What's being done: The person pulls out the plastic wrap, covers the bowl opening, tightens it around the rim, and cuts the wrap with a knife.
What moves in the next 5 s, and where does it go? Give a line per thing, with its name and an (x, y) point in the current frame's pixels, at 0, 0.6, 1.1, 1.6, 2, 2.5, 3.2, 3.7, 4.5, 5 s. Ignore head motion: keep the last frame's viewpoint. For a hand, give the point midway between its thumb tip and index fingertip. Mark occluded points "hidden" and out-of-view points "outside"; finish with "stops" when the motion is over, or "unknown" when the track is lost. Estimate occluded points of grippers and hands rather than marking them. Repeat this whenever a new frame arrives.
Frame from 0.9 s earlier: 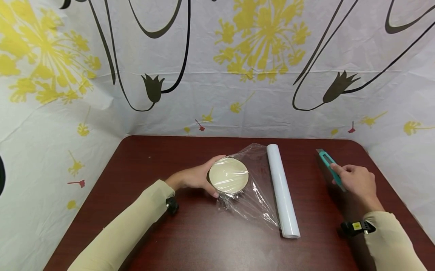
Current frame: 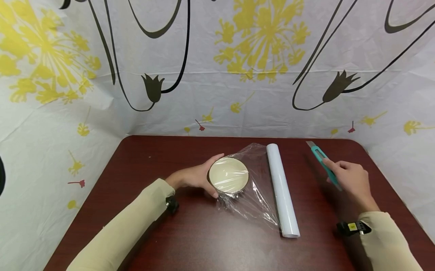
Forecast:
teal utility knife: (326, 165) (304, 160) (277, 161) (266, 164) (267, 166) (265, 169) (264, 169) (265, 170) (266, 176) (267, 179)
left hand: (225, 173) (229, 164) (239, 148) (248, 152) (252, 151) (256, 149) stops
right hand: (331, 168) (309, 162) (280, 159) (269, 164) (270, 165) (269, 166) (267, 167) (268, 167) (270, 176) (273, 181)

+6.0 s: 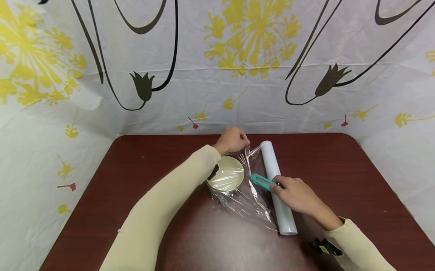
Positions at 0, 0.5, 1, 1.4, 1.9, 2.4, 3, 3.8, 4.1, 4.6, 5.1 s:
teal utility knife: (266, 184) (270, 192) (275, 201) (277, 209) (281, 225) (285, 232) (293, 241) (303, 180) (305, 161) (315, 158) (317, 162)
left hand: (251, 142) (252, 142) (251, 142) (251, 142) (251, 142) (251, 141) (243, 139) (223, 167) (221, 171) stops
right hand: (274, 187) (279, 197) (285, 206) (289, 214) (293, 228) (298, 235) (310, 243) (308, 179) (309, 160) (319, 157) (323, 160)

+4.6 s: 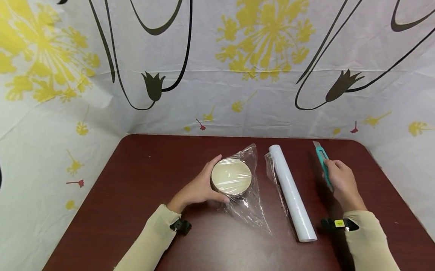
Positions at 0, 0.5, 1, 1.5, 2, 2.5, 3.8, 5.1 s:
teal utility knife: (324, 164) (327, 168) (325, 171) (324, 173) (322, 176) stops
right hand: (328, 163) (333, 166) (332, 169) (333, 168) (330, 173) (334, 174) (255, 161) (250, 159)

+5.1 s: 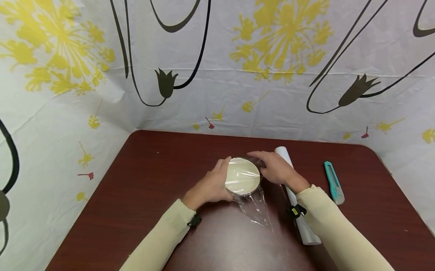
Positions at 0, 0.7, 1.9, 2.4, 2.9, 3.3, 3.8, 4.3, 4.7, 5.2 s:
right hand: (259, 161) (257, 169) (258, 172) (271, 186) (263, 211) (264, 204) (259, 198) (255, 202) (256, 197) (253, 202)

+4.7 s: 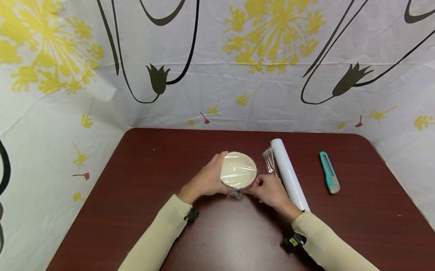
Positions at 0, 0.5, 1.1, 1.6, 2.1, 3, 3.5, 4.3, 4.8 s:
right hand: (253, 190) (250, 196) (248, 193) (250, 193) (254, 190) (258, 179) stops

